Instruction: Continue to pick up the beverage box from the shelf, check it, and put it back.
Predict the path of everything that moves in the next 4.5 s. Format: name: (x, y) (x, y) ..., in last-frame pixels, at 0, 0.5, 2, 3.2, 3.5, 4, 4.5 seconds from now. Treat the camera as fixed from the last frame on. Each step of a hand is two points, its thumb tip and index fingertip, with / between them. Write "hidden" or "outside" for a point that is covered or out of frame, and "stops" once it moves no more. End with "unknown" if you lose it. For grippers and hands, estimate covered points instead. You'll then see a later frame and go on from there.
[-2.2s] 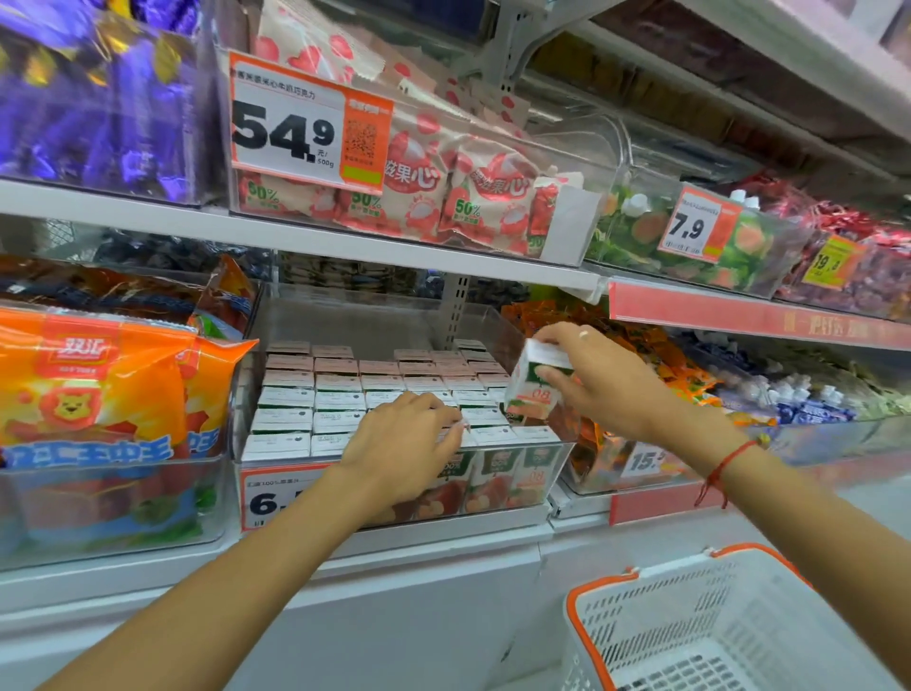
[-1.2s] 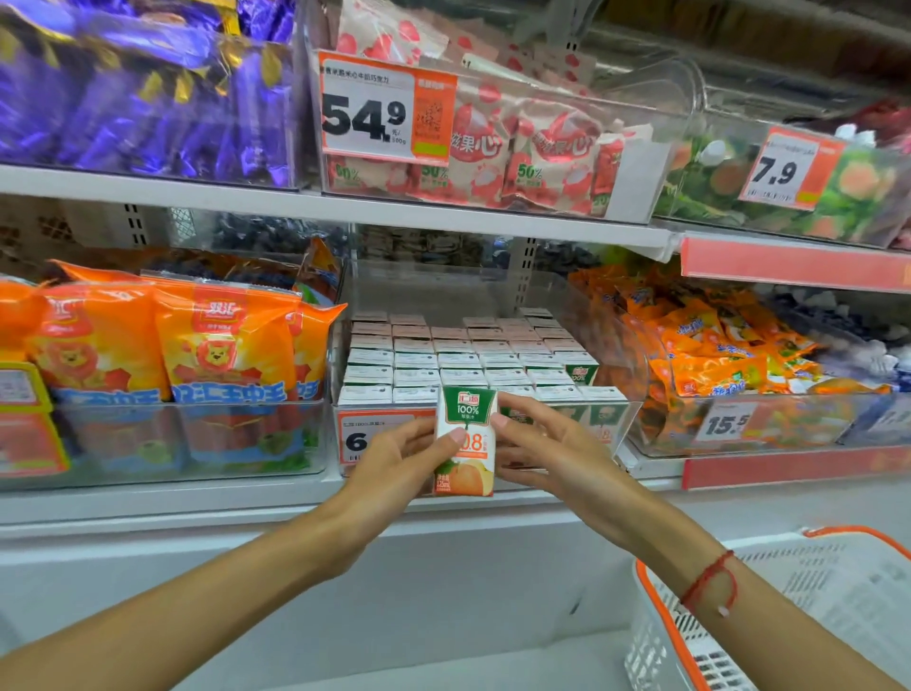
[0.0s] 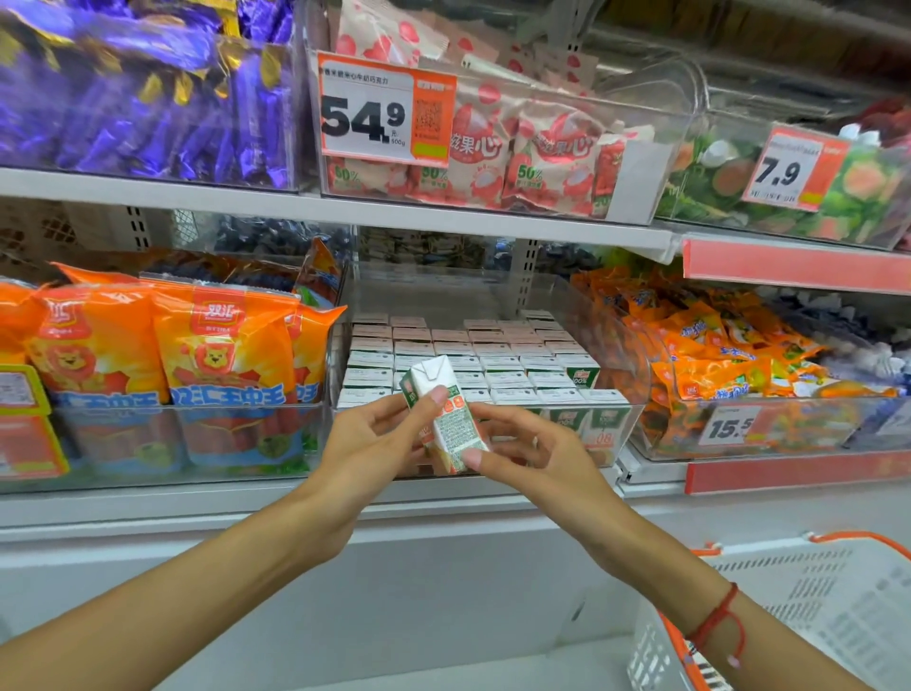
orange juice box: (446, 415) (468, 416) (466, 402) (469, 433) (469, 432) (470, 400) (461, 417)
left hand: (442, 386)/(448, 391) (454, 399)/(460, 389) (467, 437)/(457, 353) (455, 384)/(465, 437) (452, 390)/(464, 441) (451, 381)/(452, 387) (465, 433)/(449, 377)
right hand: (461, 453)/(458, 406) (460, 457)/(479, 426) (530, 411)/(481, 397) (506, 410)/(469, 408) (502, 405)/(466, 402) (460, 453)/(490, 384) (483, 446)/(479, 401)

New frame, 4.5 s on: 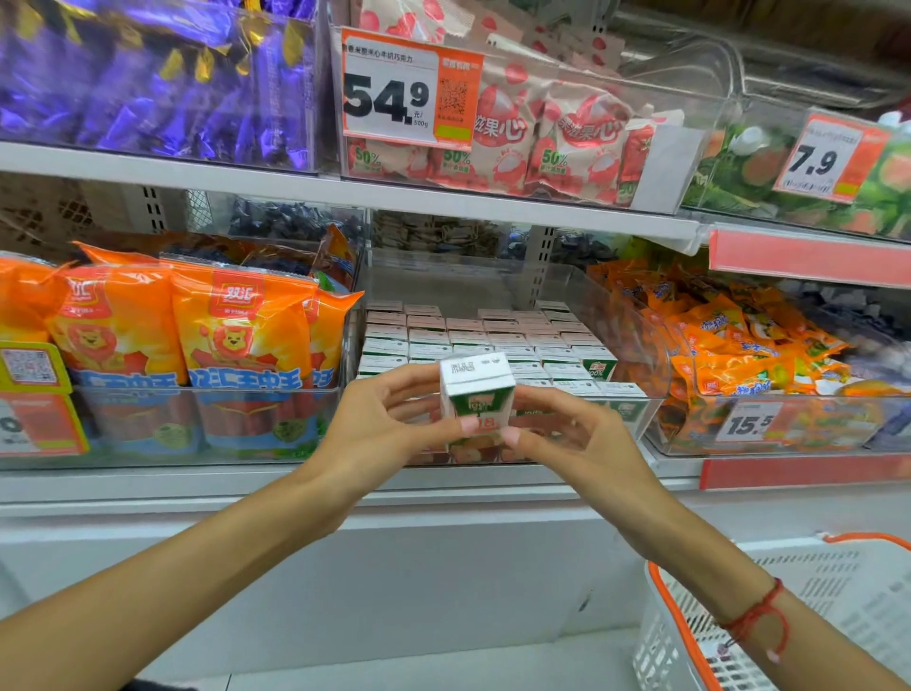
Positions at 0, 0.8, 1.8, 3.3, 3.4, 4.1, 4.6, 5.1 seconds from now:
orange juice box: (478, 405) (516, 404) (615, 360) (607, 373) stops
apple juice box: (596, 362) (596, 362) hidden (593, 355) (595, 356) (551, 393) (498, 440) (477, 424)
left hand: (485, 421)/(468, 364) (503, 423)/(496, 363) (617, 361)/(623, 339) (597, 359)/(569, 352) (597, 357)/(566, 348) (545, 319)/(547, 340) (489, 421)/(491, 417) (465, 412)/(471, 408)
right hand: (501, 435)/(497, 389) (517, 410)/(513, 356) (668, 381)/(690, 341) (668, 381)/(692, 342) (668, 381)/(690, 343) (572, 342)/(545, 352) (512, 395)/(487, 407) (498, 432)/(485, 422)

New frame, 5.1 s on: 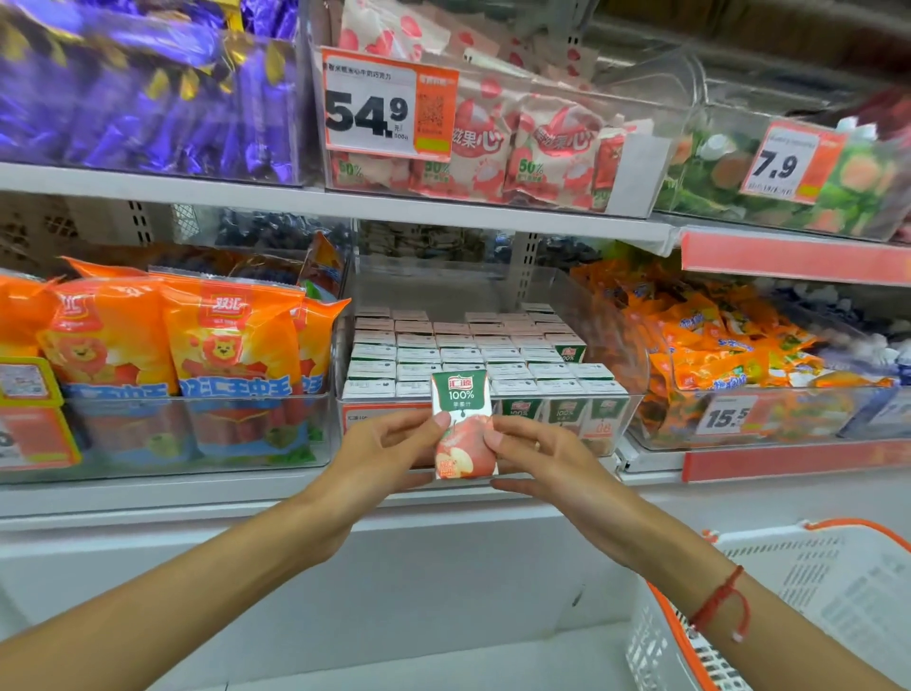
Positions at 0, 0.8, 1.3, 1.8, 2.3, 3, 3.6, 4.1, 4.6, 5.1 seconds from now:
apple juice box: (463, 425) (467, 438) (467, 414) (468, 413) (472, 419) (473, 391) (469, 429) (466, 401) (470, 423) (502, 427)
left hand: (450, 413)/(457, 409) (468, 409)/(462, 409) (459, 400)/(450, 396) (453, 395)/(460, 395) (485, 415)/(466, 386) (478, 411)/(466, 350) (464, 395)/(463, 420) (461, 410)/(471, 405) (461, 391)/(473, 441) (479, 447)/(482, 392)
right hand: (482, 431)/(470, 422) (476, 437)/(475, 433) (453, 451)/(486, 416) (485, 425)/(469, 416) (460, 457)/(493, 413) (505, 408)/(489, 373) (491, 413)/(476, 398) (490, 424)/(484, 367) (496, 404)/(480, 437) (509, 447)/(505, 393)

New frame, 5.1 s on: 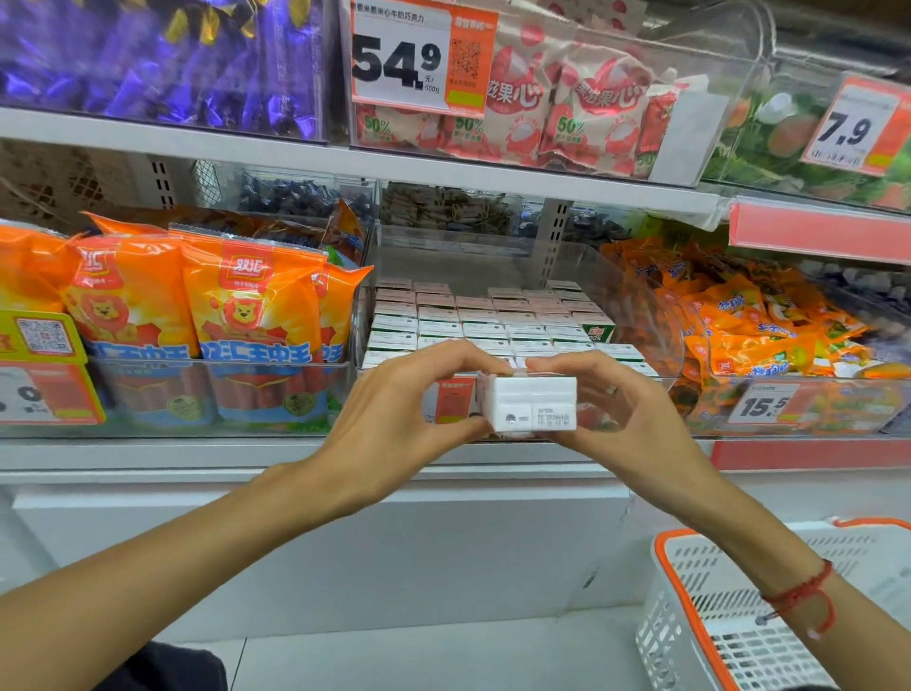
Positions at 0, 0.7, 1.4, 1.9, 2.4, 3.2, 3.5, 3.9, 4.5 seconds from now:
apple juice box: (528, 403) (520, 365) (600, 308) (611, 328) (605, 335) stops
apple juice box: (595, 326) (595, 326) hidden hidden hidden (599, 316) (598, 283) (565, 375) (512, 436)
left hand: (504, 423)/(509, 366) (494, 349)/(495, 357) (595, 301)/(595, 279) (622, 331)/(616, 301) (610, 327)/(609, 331) (602, 317)/(581, 308) (595, 253)/(581, 247) (540, 315)/(537, 315) (503, 413)/(498, 406)
right hand: (536, 424)/(533, 368) (530, 397)/(536, 355) (673, 355)/(699, 314) (672, 355)/(702, 314) (672, 357)/(702, 321) (675, 358)/(697, 319) (672, 357)/(697, 320) (624, 333)/(605, 330) (528, 385)/(504, 407)

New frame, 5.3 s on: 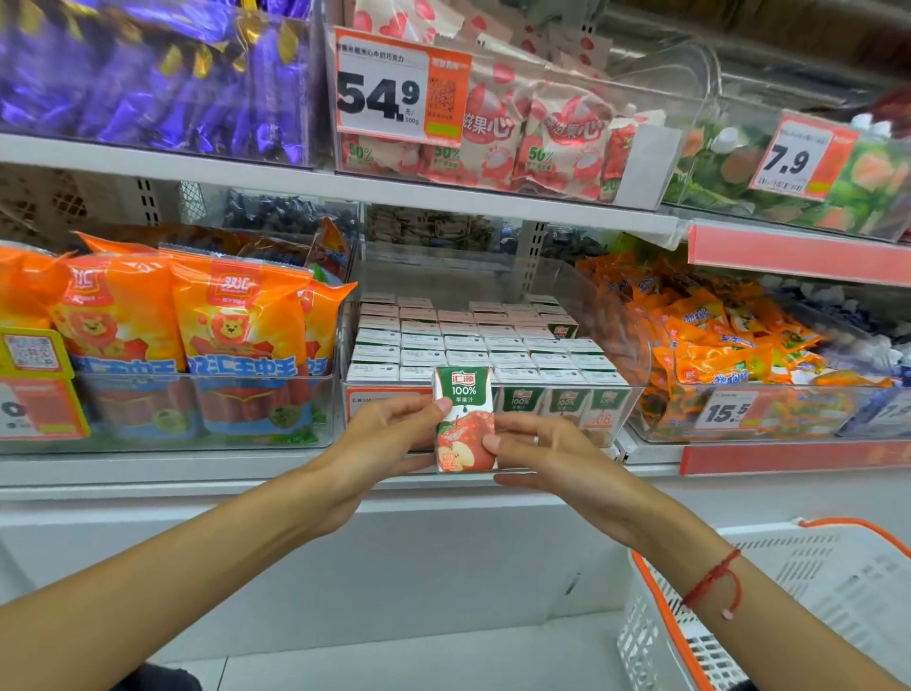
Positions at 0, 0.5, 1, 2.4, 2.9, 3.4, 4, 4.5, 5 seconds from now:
apple juice box: (464, 420) (453, 413) (467, 403) (500, 383) (461, 376) (471, 391) (468, 371) (476, 381) (456, 382)
left hand: (450, 398)/(462, 401) (472, 392)/(457, 379) (470, 375)/(474, 376) (466, 409)/(480, 351) (443, 357)/(438, 321) (441, 368)/(445, 408) (459, 357)/(437, 309) (447, 363)/(444, 358) (451, 358)/(469, 379)
right hand: (479, 438)/(469, 418) (453, 442)/(472, 407) (473, 436)/(464, 419) (539, 365)/(505, 369) (483, 426)/(481, 364) (508, 372)/(485, 391) (508, 389)/(493, 357) (480, 399)/(495, 367) (474, 402)/(479, 358)

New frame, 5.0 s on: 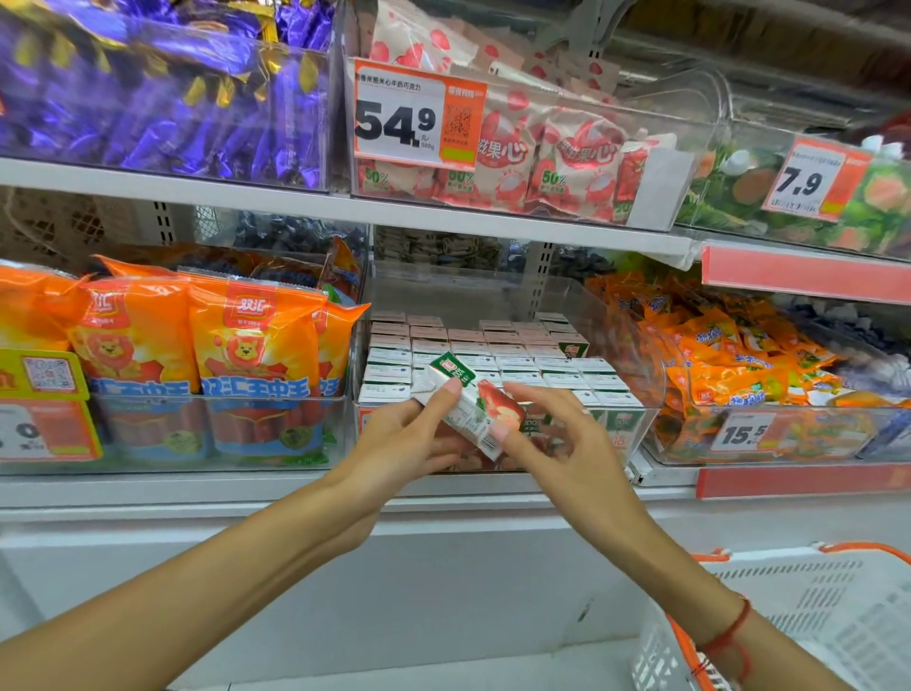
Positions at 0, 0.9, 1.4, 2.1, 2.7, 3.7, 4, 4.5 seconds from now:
apple juice box: (471, 406) (526, 407) (572, 318) (584, 351) stops
apple juice box: (571, 345) (571, 345) hidden hidden (563, 339) (548, 334) (509, 386) (488, 459)
left hand: (465, 381)/(482, 402) (518, 439)/(512, 379) (569, 324)/(545, 301) (584, 354)/(581, 338) (567, 340)/(562, 334) (547, 297)/(539, 296) (484, 331)/(494, 338) (481, 429)/(482, 416)
right hand: (490, 426)/(493, 381) (536, 430)/(546, 375) (649, 373)/(658, 339) (650, 371)/(652, 346) (653, 376)/(672, 343) (649, 374)/(681, 334) (543, 375)/(515, 394) (512, 410)/(481, 424)

